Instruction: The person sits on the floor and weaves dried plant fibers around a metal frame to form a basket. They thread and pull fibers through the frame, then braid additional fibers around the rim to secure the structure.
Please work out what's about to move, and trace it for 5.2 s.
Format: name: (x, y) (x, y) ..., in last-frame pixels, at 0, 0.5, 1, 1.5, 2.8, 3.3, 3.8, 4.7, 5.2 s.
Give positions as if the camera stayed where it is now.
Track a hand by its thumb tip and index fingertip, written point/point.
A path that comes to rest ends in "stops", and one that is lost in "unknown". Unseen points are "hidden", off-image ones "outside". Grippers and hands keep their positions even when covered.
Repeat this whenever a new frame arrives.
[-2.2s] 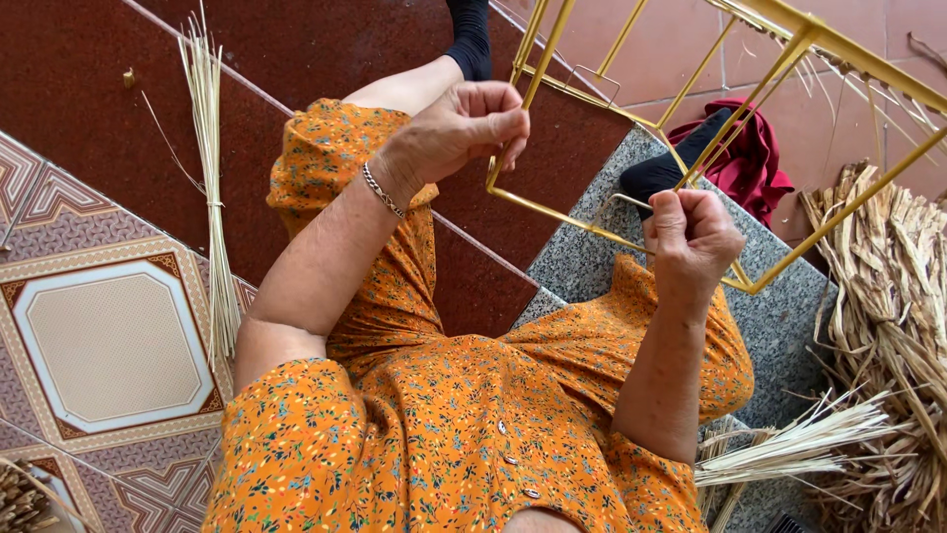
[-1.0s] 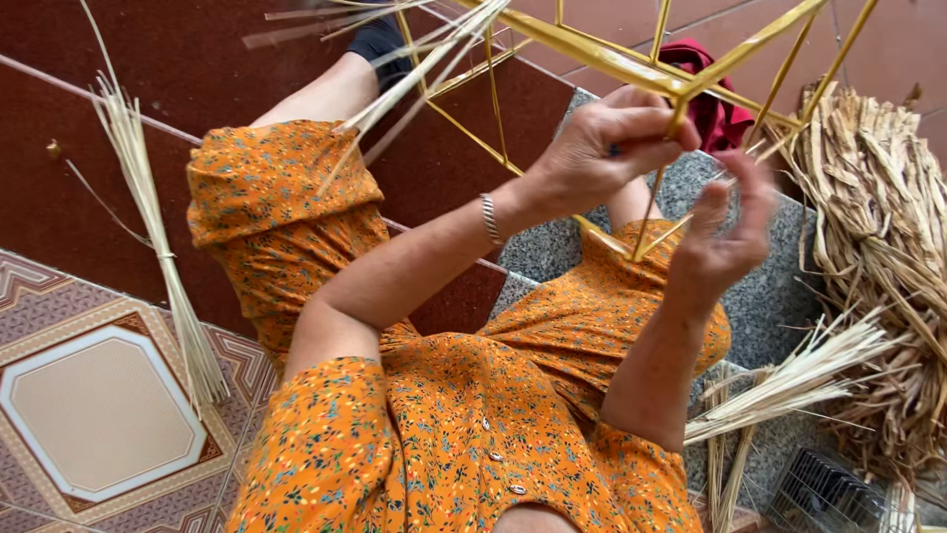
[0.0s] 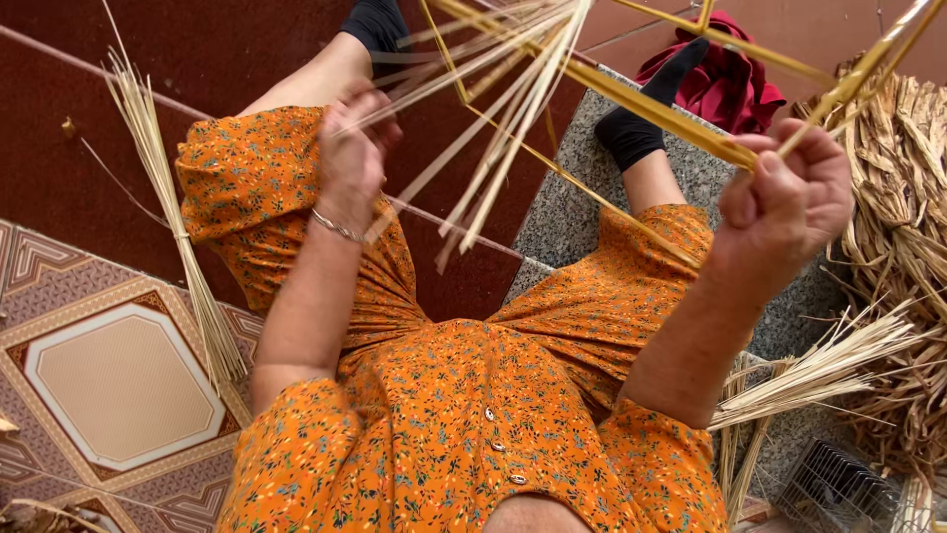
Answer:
gold metal basket frame with reeds: (651, 81) (575, 85) (547, 91) (543, 79) (530, 71) (540, 87) (552, 87) (552, 85) (558, 81)
left hand: (369, 102)/(367, 93) (347, 13)/(358, 14) (380, 40)/outside (635, 131)/(629, 127) (597, 108)/(592, 126) (578, 46)/(572, 31) unknown
right hand: (773, 159)/(789, 144) (775, 145)/(782, 121) (719, 162)/(730, 141) (697, 152)/(709, 148) (619, 154)/(617, 152) (606, 124)/(603, 121) (598, 118)/(592, 111) (590, 113)/(589, 101) (589, 120)/(591, 112)

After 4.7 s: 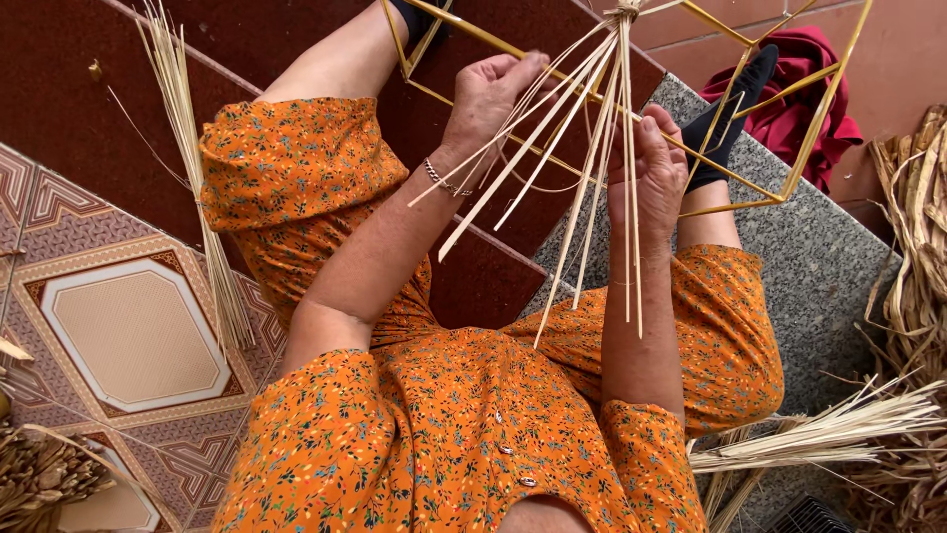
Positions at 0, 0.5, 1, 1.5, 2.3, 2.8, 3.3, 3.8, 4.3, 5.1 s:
gold metal basket frame with reeds: (621, 81) (631, 79) (639, 68) (612, 59) (669, 44) (937, 56) (795, 24) (649, 22) (611, 51) (665, 92)
left hand: (536, 53)/(544, 64) (458, 5)/(480, 11) (462, 16)/(484, 19) (466, 26)/(467, 56) (644, 94)/(634, 92) outside outside outside (524, 14)/(507, 22) (502, 66)/(497, 124)
right hand: (657, 121)/(658, 107) (653, 128)/(658, 119) (660, 120)/(658, 108) (638, 170)/(619, 178) (831, 168)/(795, 163) (636, 118)/(703, 91) outside (680, 144)/(704, 116) (615, 172)/(646, 133) (929, 187)/(926, 163)

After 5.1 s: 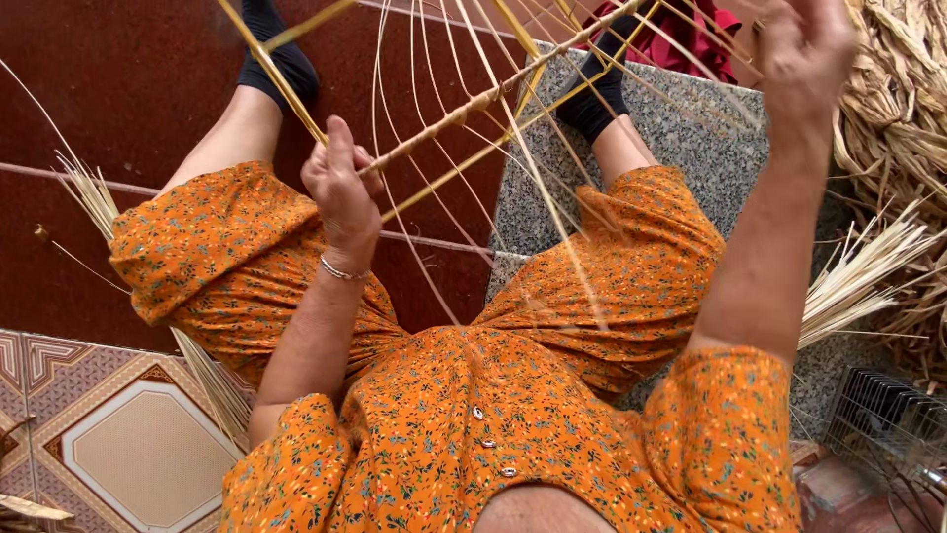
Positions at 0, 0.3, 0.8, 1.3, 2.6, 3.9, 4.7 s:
gold metal basket frame with reeds: (488, 74) (463, 64) (458, 79) (483, 111) (464, 89) (468, 108) (469, 106)
left hand: (333, 126)/(359, 172) (233, 89)/(266, 144) (242, 64)/(251, 78) (333, 156)/(325, 174) (415, 21)/(418, 27) (362, 26)/(382, 48) (351, 143)/(328, 129)
right hand: (785, 27)/(771, 8) outside (678, 77)/(662, 68) (650, 152)/(649, 142) (595, 84)/(602, 77) (589, 1)/(583, 10) (596, 105)/(617, 77)

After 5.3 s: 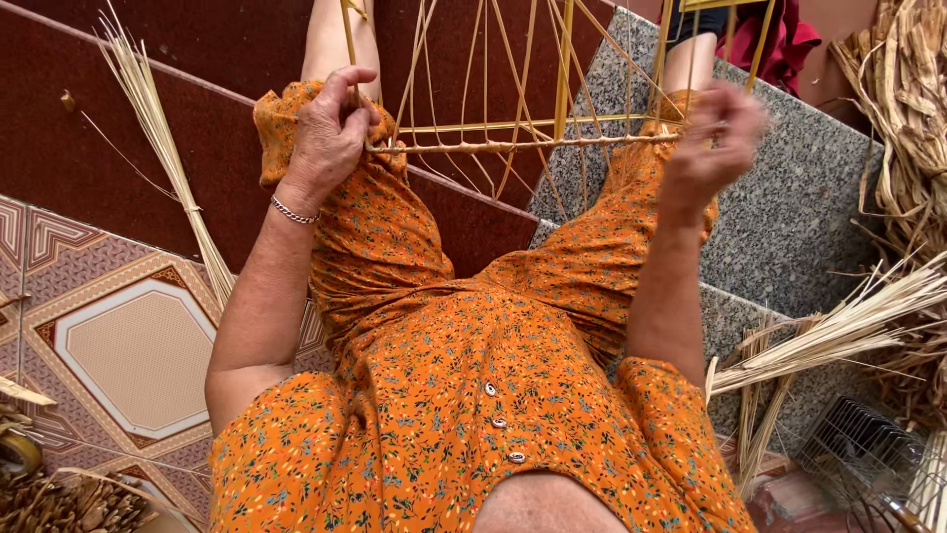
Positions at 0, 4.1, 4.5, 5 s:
gold metal basket frame with reeds: (540, 74) outside outside (356, 6)
bundle of thick dried tan fibers: hidden hidden (124, 307) (150, 289)
short fiber binding tie: hidden hidden (225, 157) (263, 144)
right hand: (713, 90)/(707, 89) (630, 71)/(637, 63) (599, 65)/(606, 48) (345, 118)/(332, 112)

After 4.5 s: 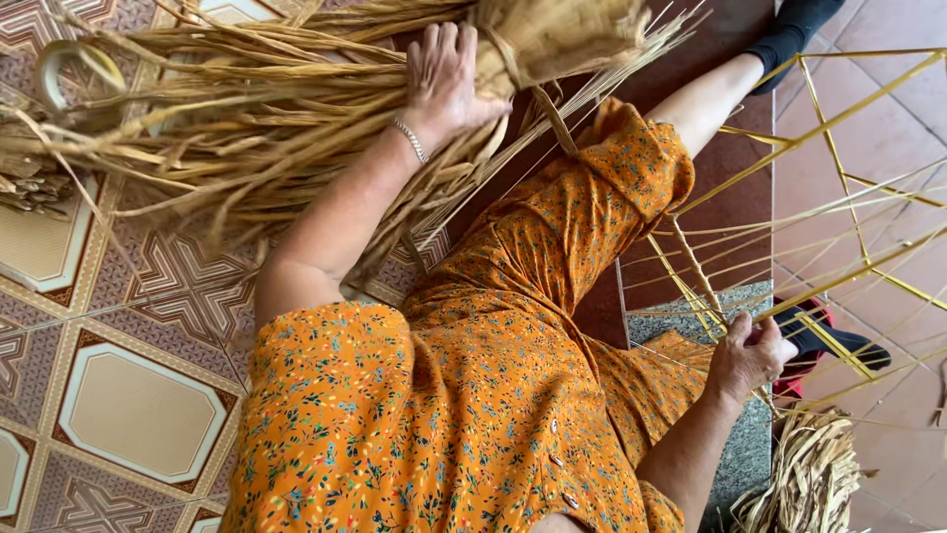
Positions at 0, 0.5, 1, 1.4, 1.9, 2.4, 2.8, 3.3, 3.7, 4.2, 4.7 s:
bundle of thick dried tan fibers: (370, 111) (416, 133) (419, 126) stops
short fiber binding tie: (503, 59) (538, 92) (539, 94) (548, 99) (551, 93) (554, 106) (560, 109) (559, 102) stops
left hand: (498, 116)/(464, 31) (489, 154)/(518, 92) (532, 130)/(527, 95) (539, 98)/(536, 97) (543, 79)/(544, 63) (541, 99)/(555, 95) (547, 107)/(550, 106) (549, 106)/(558, 93) (548, 93)/(550, 86) (546, 101)/(558, 82) (549, 96)/(548, 92)
right hand: (747, 322)/(761, 320) (669, 209)/(673, 200) (551, 111)/(562, 91) (564, 98)/(569, 96) (554, 103)/(564, 99) (562, 105)/(564, 104) (565, 103)/(567, 103) (572, 99)/(568, 100) (564, 98)/(566, 105) stops

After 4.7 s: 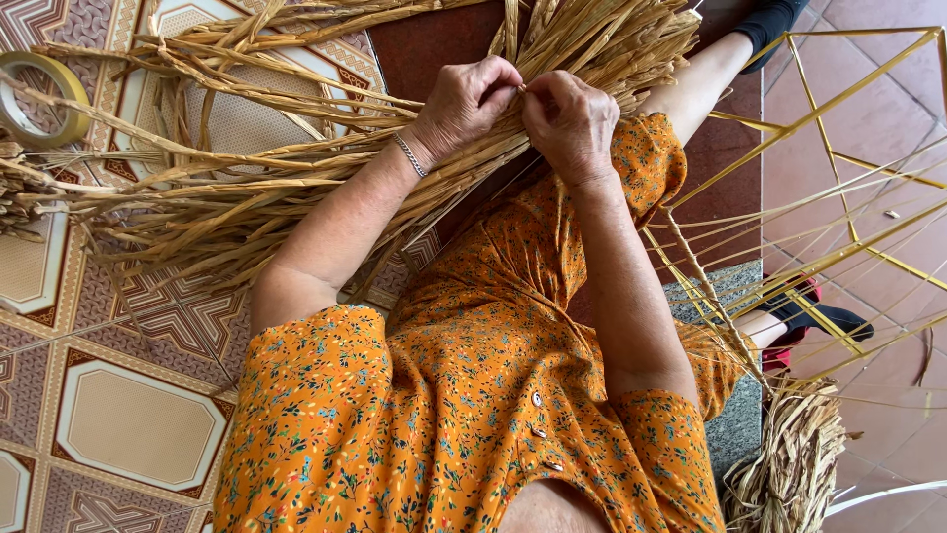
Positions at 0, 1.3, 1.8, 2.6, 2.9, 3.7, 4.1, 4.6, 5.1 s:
gold metal basket frame with reeds: (817, 218) (817, 218) (817, 218) (817, 218) (817, 218) (817, 218) (803, 269) (812, 282) (796, 286)
bundle of thick dried tan fibers: (370, 148) (361, 121) (309, 102) (317, 89) stops
short fiber binding tie: (522, 89) (496, 100) (487, 145) hidden hidden hidden hidden hidden hidden
single long dried fiber strand: hidden hidden hidden hidden (698, 203) (591, 296) (619, 281) (710, 276) (683, 263)
left hand: (518, 86)/(516, 83) (473, 159)/(460, 63) (386, 99)/outside (460, 56)/(449, 55) (599, 225)/(605, 216) (660, 147)/(657, 125) (621, 113)/(624, 101) (644, 205)/(657, 194) (610, 167)/(616, 173)
right hand: (534, 89)/(536, 93) (515, 122)/(520, 123) (511, 176)/(503, 183) (520, 224)/(510, 208) (665, 211)/(651, 187) (655, 223)/(666, 194) (659, 208)/(661, 204) (725, 299)/(730, 277) (686, 277)/(689, 270)

